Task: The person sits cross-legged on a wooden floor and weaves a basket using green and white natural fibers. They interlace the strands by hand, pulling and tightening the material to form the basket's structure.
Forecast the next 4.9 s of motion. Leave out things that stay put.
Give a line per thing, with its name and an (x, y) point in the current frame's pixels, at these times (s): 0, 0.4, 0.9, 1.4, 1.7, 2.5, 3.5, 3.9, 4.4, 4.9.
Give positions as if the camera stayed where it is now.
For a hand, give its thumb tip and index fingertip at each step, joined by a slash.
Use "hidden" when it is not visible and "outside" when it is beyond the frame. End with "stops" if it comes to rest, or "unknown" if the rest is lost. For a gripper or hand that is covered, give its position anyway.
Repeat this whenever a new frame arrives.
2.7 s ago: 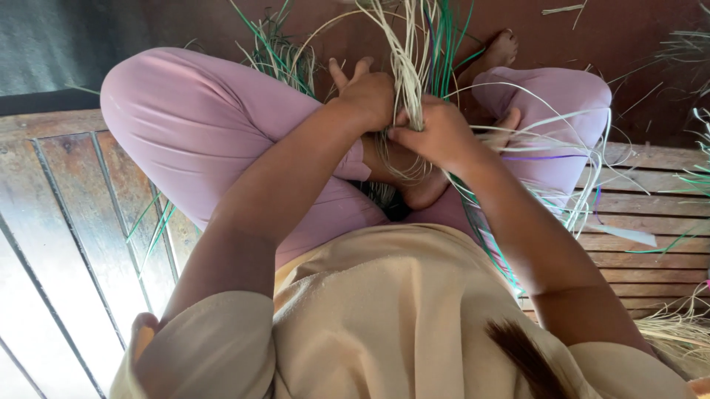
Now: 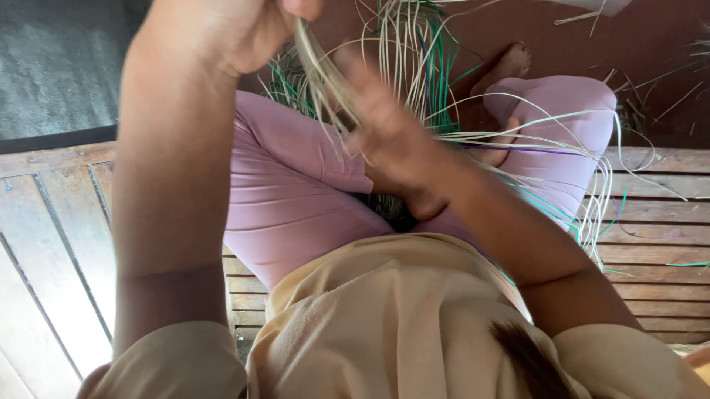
green and white woven fiber basket: (408, 124) (409, 132) (421, 131) (418, 129) (419, 130) (405, 129) (417, 129) stops
left hand: (359, 23)/outside (406, 43)/outside (407, 143)/(433, 86) (460, 142)/(482, 123) (456, 151)/(464, 136) unknown
right hand: (354, 128)/(352, 55) (297, 252)/(278, 242) (364, 252)/(338, 239) (425, 191)/(421, 176) (437, 194)/(431, 176) (398, 105)/(402, 107) (402, 89)/(425, 84) (407, 117)/(433, 117) (413, 92)/(431, 91) (418, 110)/(435, 116)

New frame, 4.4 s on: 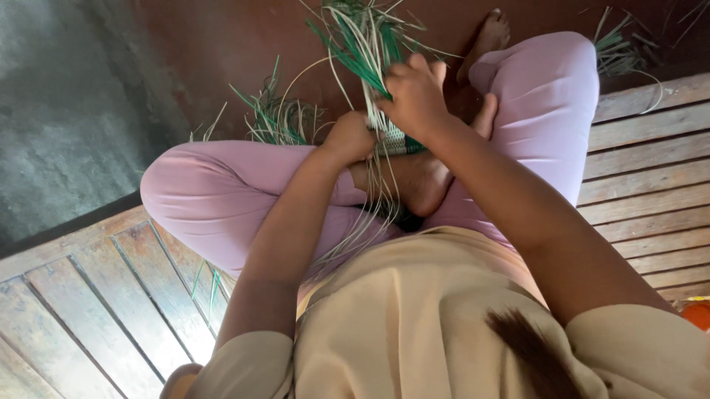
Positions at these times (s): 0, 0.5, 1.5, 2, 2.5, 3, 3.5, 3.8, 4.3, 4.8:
left hand: (384, 134)/(373, 132) (379, 132)/(378, 130) (373, 131)/(376, 124) (377, 134)/(372, 138) (368, 131)/(376, 130) (371, 130)/(369, 131) (368, 128)/(368, 129) (373, 128)/(371, 133) stops
right hand: (378, 104)/(395, 98) (387, 119)/(406, 120) (381, 116)/(401, 118) (387, 145)/(401, 131) (369, 103)/(401, 96) (375, 113)/(401, 111) (368, 111)/(397, 114) (382, 133)/(395, 123) (378, 87)/(400, 86) (382, 114)/(413, 109)

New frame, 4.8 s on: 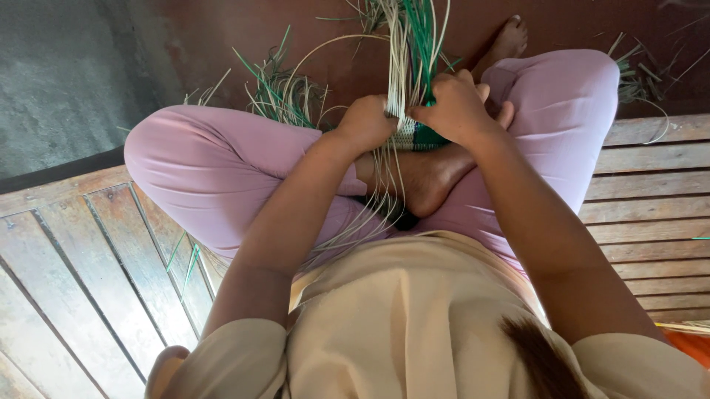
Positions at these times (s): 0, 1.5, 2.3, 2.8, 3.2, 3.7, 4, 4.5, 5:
left hand: (395, 121)/(396, 117) (415, 121)/(402, 130) (417, 114)/(409, 118) (419, 115)/(410, 123) (401, 122)/(396, 123) (407, 117)/(398, 119) (410, 131)/(392, 128) (406, 115)/(402, 112) (416, 127)/(404, 123)
right hand: (406, 111)/(438, 111) (408, 135)/(433, 123) (412, 114)/(434, 111) (410, 124)/(422, 115) (409, 75)/(434, 71) (409, 115)/(441, 113) (417, 136)/(435, 127) (411, 112)/(439, 106) (417, 141)/(428, 118)

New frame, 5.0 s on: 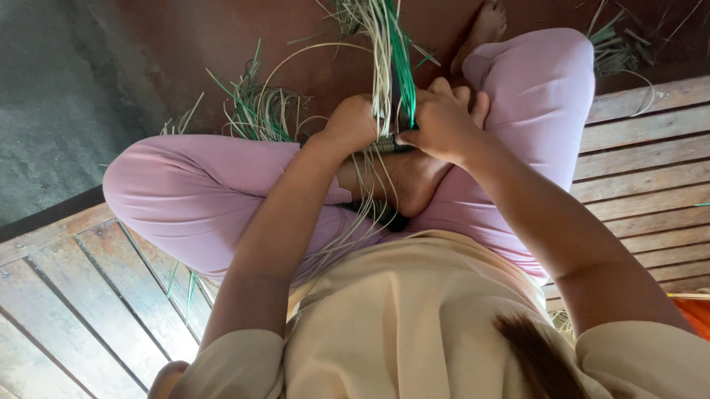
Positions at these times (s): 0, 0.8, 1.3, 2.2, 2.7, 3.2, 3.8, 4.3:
left hand: (396, 125)/(384, 122) (389, 114)/(382, 105) (357, 118)/(360, 115) (388, 125)/(378, 129) (367, 123)/(368, 122) (388, 122)/(381, 125) (399, 117)/(394, 115) (392, 117)/(387, 120)
right hand: (397, 139)/(406, 115) (392, 118)/(413, 111) (389, 115)/(413, 115) (396, 124)/(411, 106) (392, 116)/(421, 108) (394, 117)/(416, 109) (401, 98)/(429, 108) (400, 112)/(421, 111)

